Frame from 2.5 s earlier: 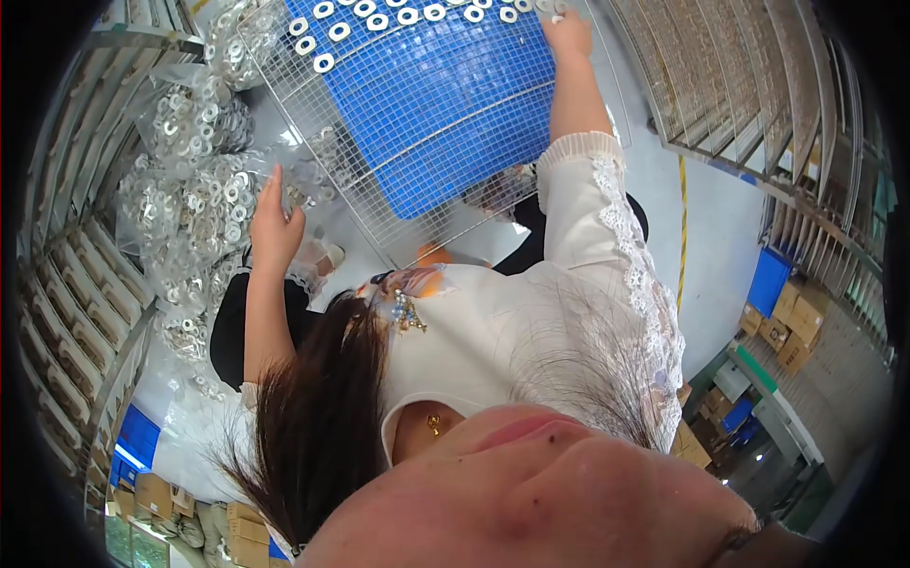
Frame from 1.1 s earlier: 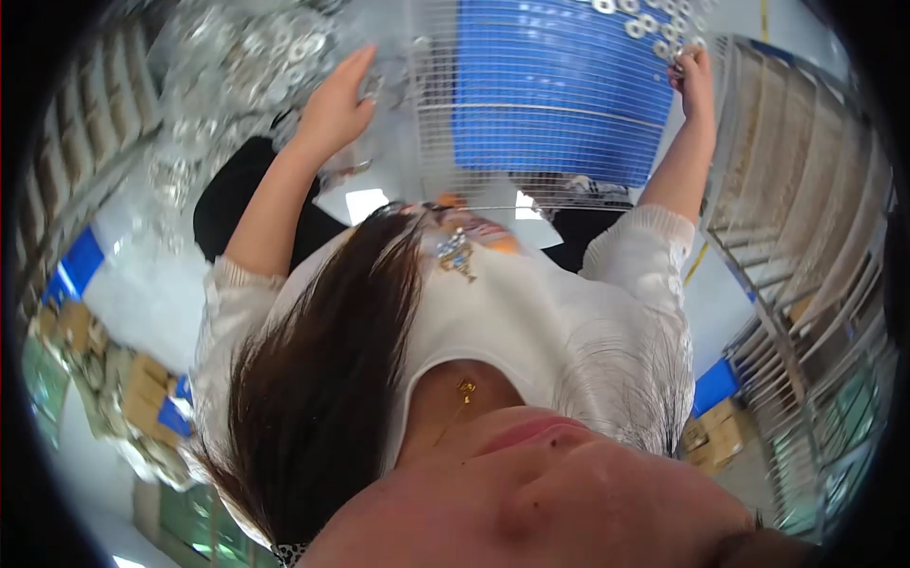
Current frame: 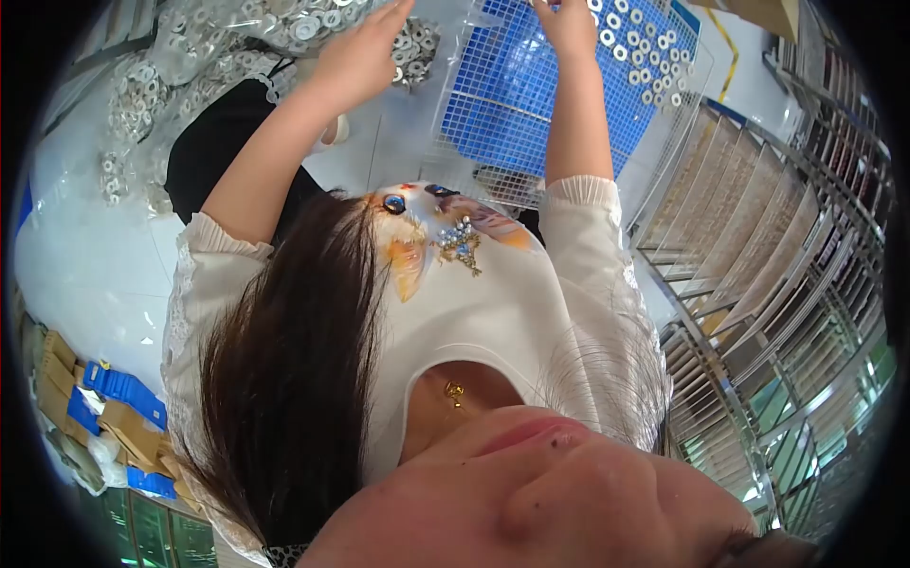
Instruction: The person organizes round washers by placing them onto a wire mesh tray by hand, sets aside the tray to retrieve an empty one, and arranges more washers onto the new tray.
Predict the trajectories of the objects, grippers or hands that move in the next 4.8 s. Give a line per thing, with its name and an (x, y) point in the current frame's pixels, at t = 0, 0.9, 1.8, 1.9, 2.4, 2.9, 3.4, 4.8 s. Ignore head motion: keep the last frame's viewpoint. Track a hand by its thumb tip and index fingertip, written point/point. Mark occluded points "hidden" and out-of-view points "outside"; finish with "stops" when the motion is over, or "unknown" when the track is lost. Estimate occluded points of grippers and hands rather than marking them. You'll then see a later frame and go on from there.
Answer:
clear plastic bag partly filled with washers: (412, 50) (414, 33) (416, 38) (420, 38) (427, 42) (429, 37) (434, 36) (418, 49)
handful of metal washers: hidden outside outside (492, 6) hidden hidden hidden hidden
handful of metal washers: hidden hidden hidden hidden hidden outside hidden (495, 29)
left hand: (376, 48)/outside (391, 53)/(426, 3) (389, 50)/outside (391, 48)/outside (391, 46)/outside (400, 49)/outside (399, 51)/outside (384, 52)/outside
right hand: (538, 3)/outside outside outside (471, 9)/(477, 1) (584, 3)/(599, 3) outside outside (479, 40)/(480, 20)

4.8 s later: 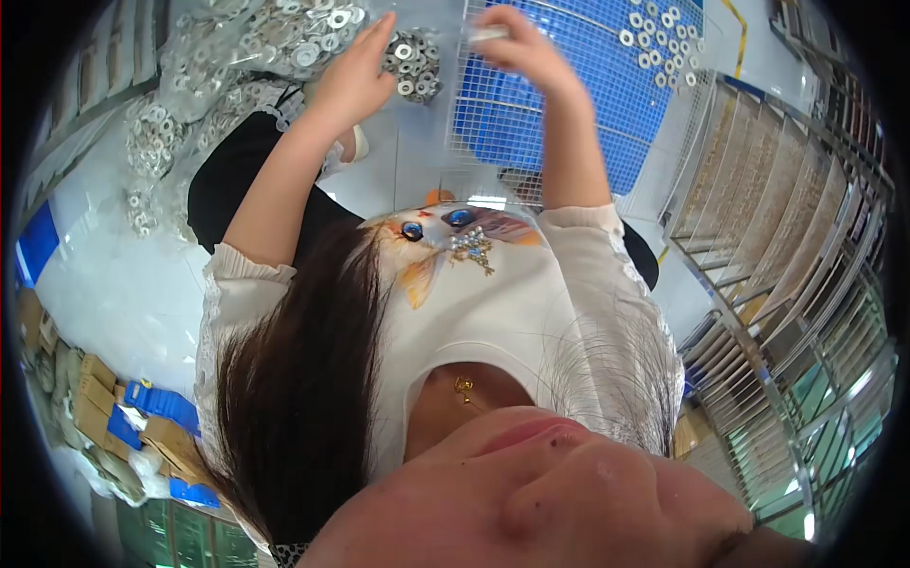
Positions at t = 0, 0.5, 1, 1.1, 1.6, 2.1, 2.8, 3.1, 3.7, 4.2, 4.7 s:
clear plastic bag partly filled with washers: (414, 64) (426, 62) (442, 51) (442, 50) (447, 48) (447, 42) (442, 46) (430, 52) (419, 61) (443, 55) (450, 56)
handful of metal washers: hidden hidden (650, 31) (652, 28) (657, 19) (657, 3) (641, 13) (642, 17) (430, 52) hidden hidden
handful of metal washers: hidden hidden hidden hidden hidden hidden hidden hidden hidden (647, 60) (672, 67)
left hand: (381, 71)/(393, 12) (391, 70)/(403, 15) (410, 69)/(422, 19) (408, 69)/(421, 17) (409, 69)/(427, 17) (415, 68)/(433, 15) (414, 71)/(430, 17) (403, 71)/(416, 18) (400, 64)/(412, 12) (408, 69)/(421, 16) (411, 69)/(427, 18)
right hand: (472, 46)/(472, 25) (622, 34)/(632, 27) (646, 34)/(651, 34) (647, 35)/(655, 34) (652, 20)/(658, 20) (642, 5)/(660, 3) (625, 16)/(634, 10) (628, 16)/(640, 11) (428, 62)/(433, 27) (639, 58)/(650, 57) (667, 66)/(677, 68)

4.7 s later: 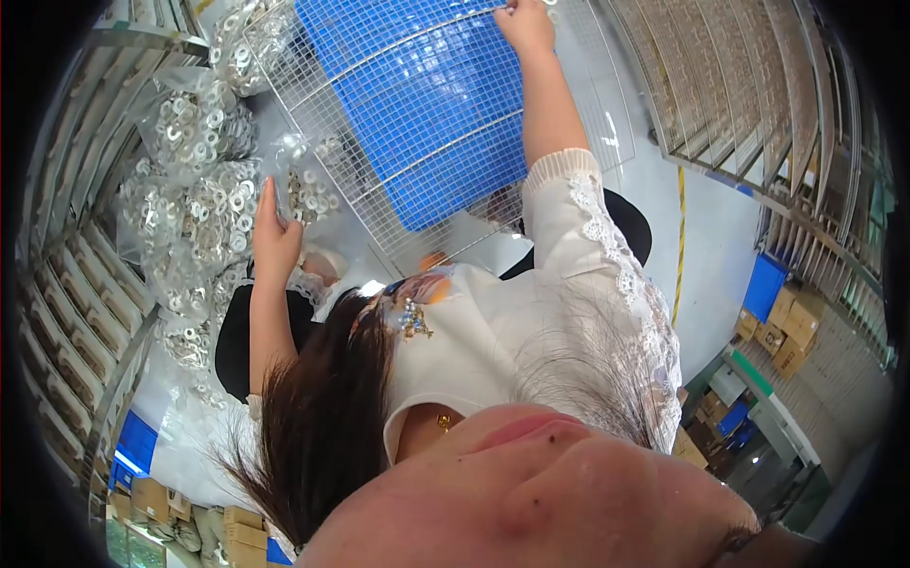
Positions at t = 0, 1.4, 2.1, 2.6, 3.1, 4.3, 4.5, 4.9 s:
clear plastic bag partly filled with washers: (309, 189) (307, 184) (310, 181) (302, 188) (288, 223) (301, 192) (302, 189) (305, 184)
handful of metal washers: (509, 9) outside outside (560, 12) (297, 220) hidden hidden hidden
left hand: (290, 224)/(270, 178) (295, 218)/(278, 169) (298, 215)/(281, 164) (293, 221)/(274, 175) (277, 245)/(250, 200) (289, 225)/(272, 175) (292, 223)/(276, 173) (298, 216)/(284, 165)
right hand: (503, 13)/(516, 4) outside outside (542, 19)/(561, 8) (281, 214)/(276, 206) outside outside outside

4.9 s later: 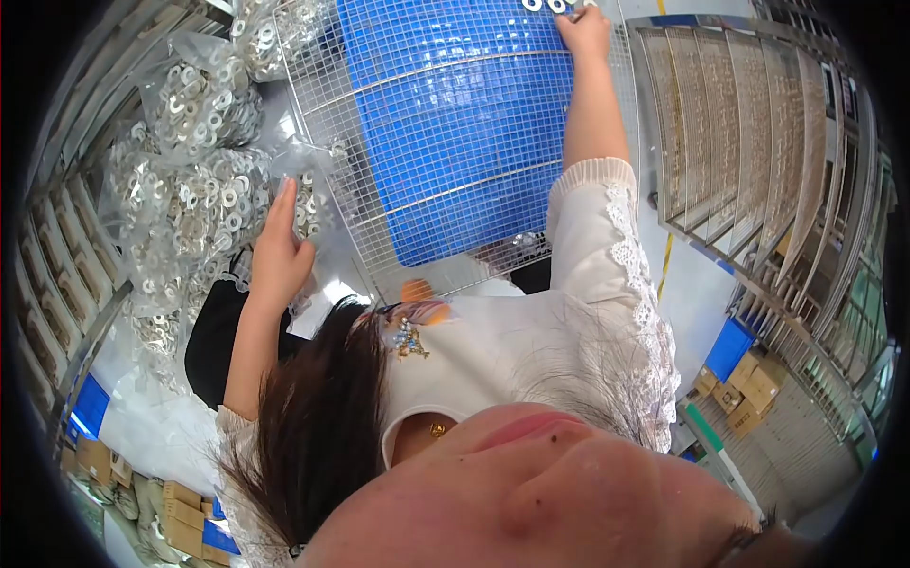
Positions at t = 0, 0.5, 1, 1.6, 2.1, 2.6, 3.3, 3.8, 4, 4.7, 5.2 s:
wire mesh tray: (458, 119) (458, 119) (458, 119) (458, 119) (458, 119) (458, 119) (458, 119) (458, 119) (466, 133) (567, 175) (864, 422)
handful of metal washers: (577, 14) (596, 4) outside (563, 2) outside (549, 0) hidden hidden hidden hidden hidden
left hand: (297, 240)/(290, 181) (301, 238)/(297, 179) (300, 238)/(297, 179) (297, 241)/(294, 180) (295, 242)/(290, 183) (281, 255)/(269, 199) (242, 271)/(225, 242) (231, 257)/(191, 232) (251, 277)/(206, 251) (280, 161)/(359, 131) outside
right hand: (568, 13)/(584, 8) (586, 6)/(606, 3) outside (547, 6)/outside outside (527, 3)/outside (283, 243)/(275, 198) (446, 289)/(455, 283) (444, 276)/(441, 266) (657, 353)/(656, 345) (764, 448)/(752, 436)

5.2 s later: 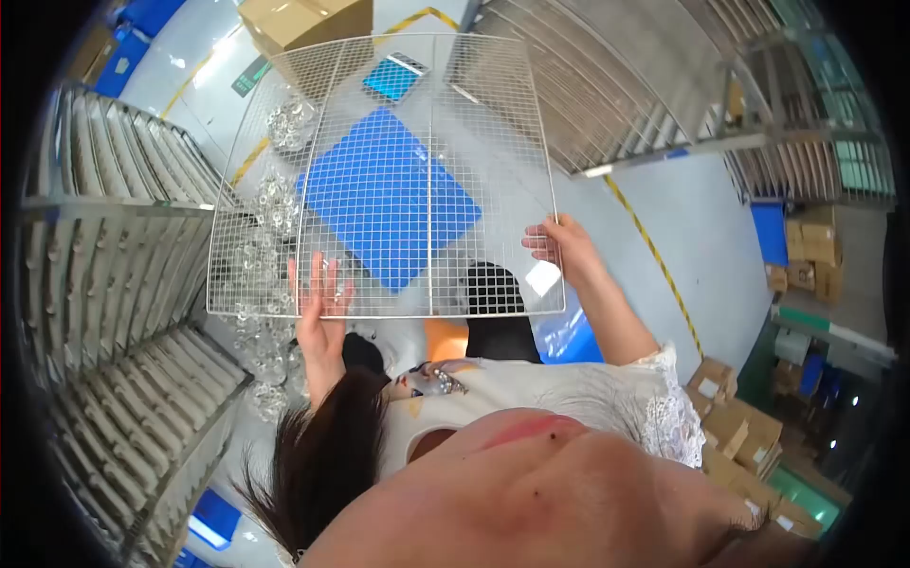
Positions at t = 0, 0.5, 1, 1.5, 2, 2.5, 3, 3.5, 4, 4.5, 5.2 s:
wire mesh tray: (381, 177) (508, 262) (587, 164) (626, 157) (650, 128) (667, 107) (693, 46) stops
left hand: (315, 292)/(295, 260) (367, 329)/(366, 262) (442, 201)/(451, 177) (501, 104)/(501, 113) (489, 330)/(478, 332) (424, 349)/(412, 351) (384, 306)/(378, 309) (341, 227)/(340, 227) unknown
right hand: (543, 222)/(541, 225) (638, 319)/(638, 323) (651, 283)/(647, 290) (657, 239)/(646, 237) (673, 155)/(661, 150) (668, 125)/(650, 123) (669, 89)/(653, 107) unknown

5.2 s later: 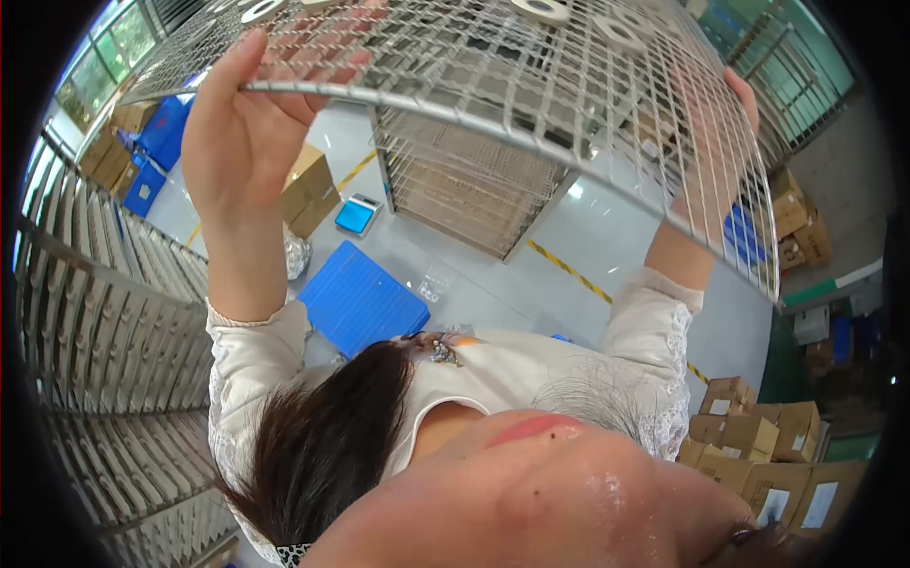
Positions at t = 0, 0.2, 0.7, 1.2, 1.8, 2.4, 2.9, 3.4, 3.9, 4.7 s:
wire mesh tray: (498, 35) (440, 105) (298, 282) (316, 305) (349, 310) (367, 308) stops
left hand: (229, 47)/(297, 6) (168, 233)/(210, 137) (213, 369)/(200, 325) (295, 360)/(292, 340) (332, 348)/(331, 336) (336, 341)/(334, 342) (350, 394)/(339, 384) (322, 398)/(314, 390) (384, 403)/(385, 400) (376, 368)/(376, 364)
right hand: (730, 86)/(702, 60) (731, 132)/(704, 96) (437, 230)/(431, 225) (408, 295)/(413, 309) (420, 315)/(422, 326) (420, 325)/(422, 335) (409, 335)/(409, 342) (385, 399)/(385, 397) (392, 377)/(393, 374) (376, 362)/(372, 359)

